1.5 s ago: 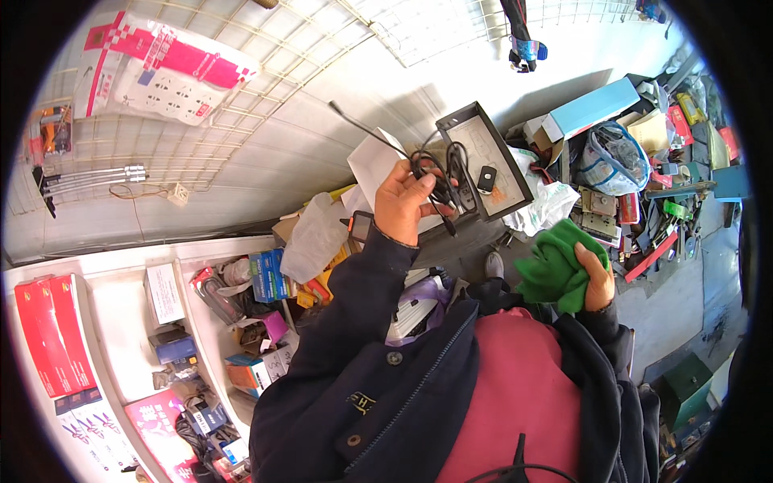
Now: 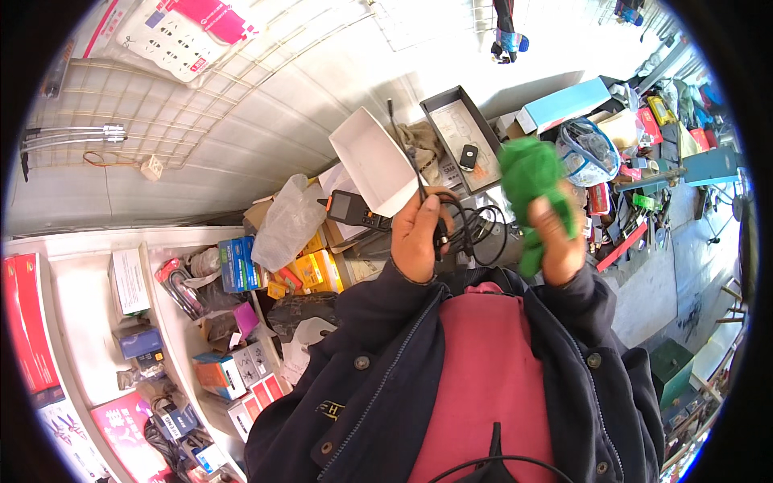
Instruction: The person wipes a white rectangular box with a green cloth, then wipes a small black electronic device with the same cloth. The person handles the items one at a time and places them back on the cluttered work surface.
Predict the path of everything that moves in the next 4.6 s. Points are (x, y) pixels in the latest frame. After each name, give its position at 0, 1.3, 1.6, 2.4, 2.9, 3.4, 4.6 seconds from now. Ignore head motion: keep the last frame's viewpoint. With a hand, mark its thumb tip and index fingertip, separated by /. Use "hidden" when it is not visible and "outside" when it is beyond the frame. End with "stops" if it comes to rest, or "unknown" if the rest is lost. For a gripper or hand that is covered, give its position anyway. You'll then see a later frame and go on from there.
green cloth: (534, 181) (494, 194) (537, 185) (479, 192) (518, 203) (495, 202) (491, 207)
coiled black cable: (465, 227) (457, 225) (457, 225) (455, 234) (471, 208) (460, 214) (450, 198)
left hand: (432, 197)/(453, 194) (480, 221)/(466, 205) (452, 213)/(445, 193) (470, 212)/(469, 176) (463, 202)/(461, 167) (451, 193)/(464, 180) (445, 193)/(442, 158)
right hand: (530, 207)/(531, 178) (488, 195)/(494, 174) (554, 157)/(538, 149) (477, 199)/(480, 179) (525, 176)/(511, 161) (483, 205)/(484, 179) (485, 206)/(472, 179)

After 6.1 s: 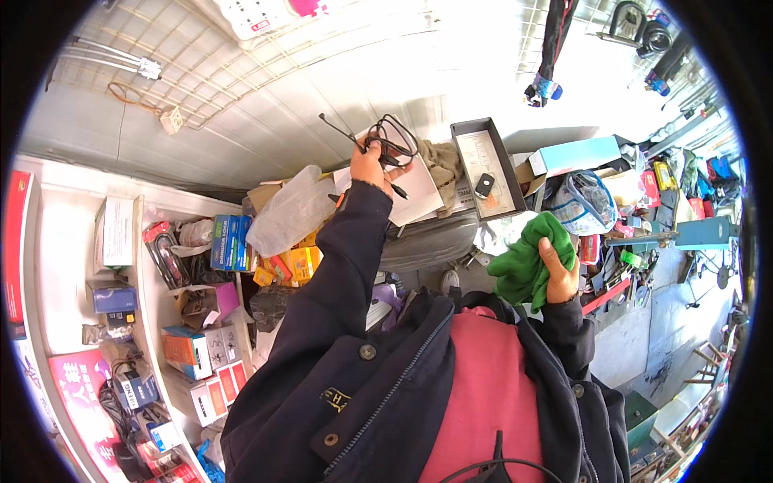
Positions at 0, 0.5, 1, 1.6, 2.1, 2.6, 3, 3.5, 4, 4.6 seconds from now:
green cloth: (529, 261) (548, 280) (549, 282) (556, 287) (555, 288) (557, 286) (549, 282) (551, 235) (522, 214) (526, 229)
coiled black cable: (389, 142) (403, 180) (402, 181) (413, 190) (408, 181) stops
small black remote key fob: (484, 185) (484, 185) (484, 185) (484, 185) (484, 185) (491, 172) (392, 146) (486, 179) (496, 209) (507, 248)
white rectangular box: (405, 184) (405, 184) (405, 184) (408, 170) (400, 168) stops
left hand: (376, 143)/(380, 137) (396, 172)/(384, 168) (389, 162)/(386, 147) (412, 162)/(409, 152) (485, 193)/(470, 174) (489, 181)/(476, 163) (397, 150)/(393, 151) (472, 187)/(487, 159) (503, 234)/(515, 199) (496, 238)/(514, 208)
right hand: (546, 240)/(539, 223) (567, 262)/(563, 248) (568, 264)/(562, 250) (574, 271)/(569, 260) (572, 274)/(568, 260) (574, 272)/(568, 258) (567, 267)/(561, 252) (558, 262)/(545, 230) (509, 250)/(515, 204) (520, 234)/(527, 206)

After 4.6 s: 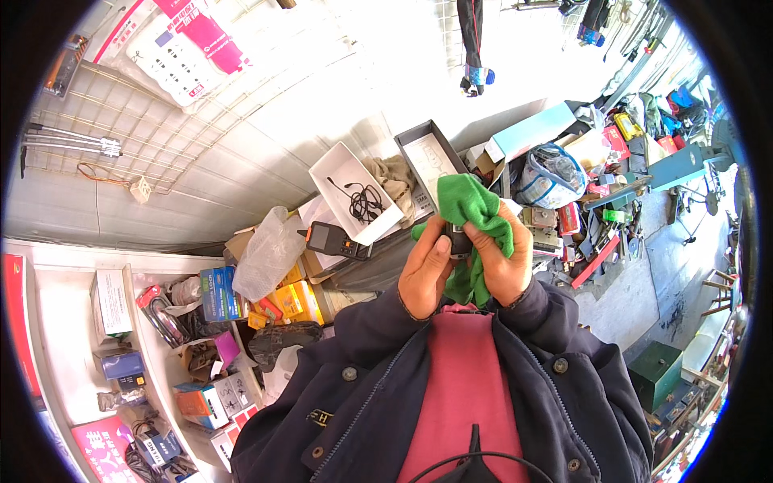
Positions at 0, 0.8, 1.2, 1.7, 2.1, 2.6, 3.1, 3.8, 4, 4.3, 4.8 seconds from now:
green cloth: (473, 220) (482, 225) (494, 253) (483, 260) (482, 262) (476, 266) (476, 266) (475, 267) (475, 267) (475, 268) (480, 263)
small black remote key fob: (458, 243) (466, 246) (451, 235) (442, 238) (441, 236) stops
left hand: (443, 237)/(459, 202) (446, 240)/(462, 205) (443, 234)/(458, 212) (435, 233)/(449, 221) (434, 232)/(448, 219) (447, 238)/(453, 223) (446, 237)/(451, 222) (432, 239)/(450, 219) (431, 239)/(449, 220) (439, 241)/(448, 219) (440, 248)/(445, 205)
right hand: (468, 226)/(469, 198) (480, 231)/(479, 210) (504, 232)/(487, 222) (497, 236)/(477, 230) (499, 232)/(482, 232) (485, 245)/(471, 233) (483, 246)/(469, 235) (485, 244)/(468, 236) (483, 246)/(469, 235) (483, 247)/(469, 236) (498, 232)/(484, 223)

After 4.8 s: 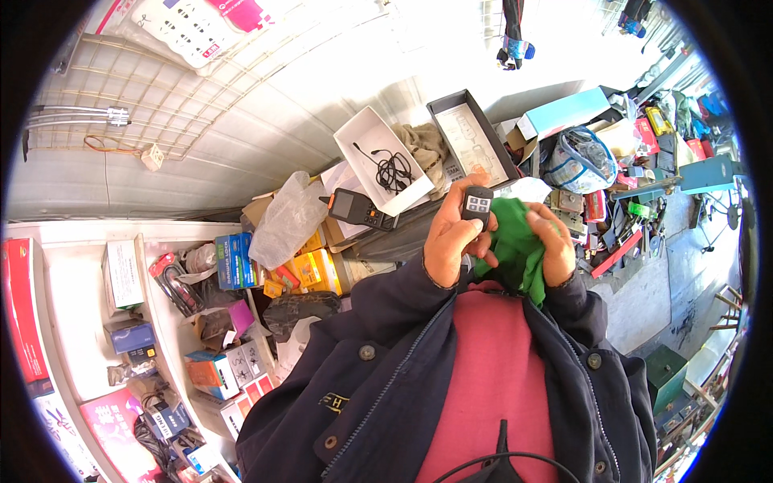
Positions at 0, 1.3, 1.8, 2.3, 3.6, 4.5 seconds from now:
green cloth: (515, 245) (506, 210) (530, 221) (531, 209) (512, 216) (511, 211)
small black remote key fob: (477, 206) hidden (497, 214) (502, 222) (486, 218) (490, 226)
left hand: (476, 226)/(484, 180) (496, 244)/(500, 176) (496, 252)/(500, 180) (501, 253)/(507, 190) (462, 189)/(502, 188) (465, 192)/(507, 193)
right hand: (536, 215)/(521, 203) (498, 222)/(509, 201) (536, 206)/(532, 195) (526, 200)/(533, 193) (500, 225)/(513, 192) (502, 198)/(510, 192)

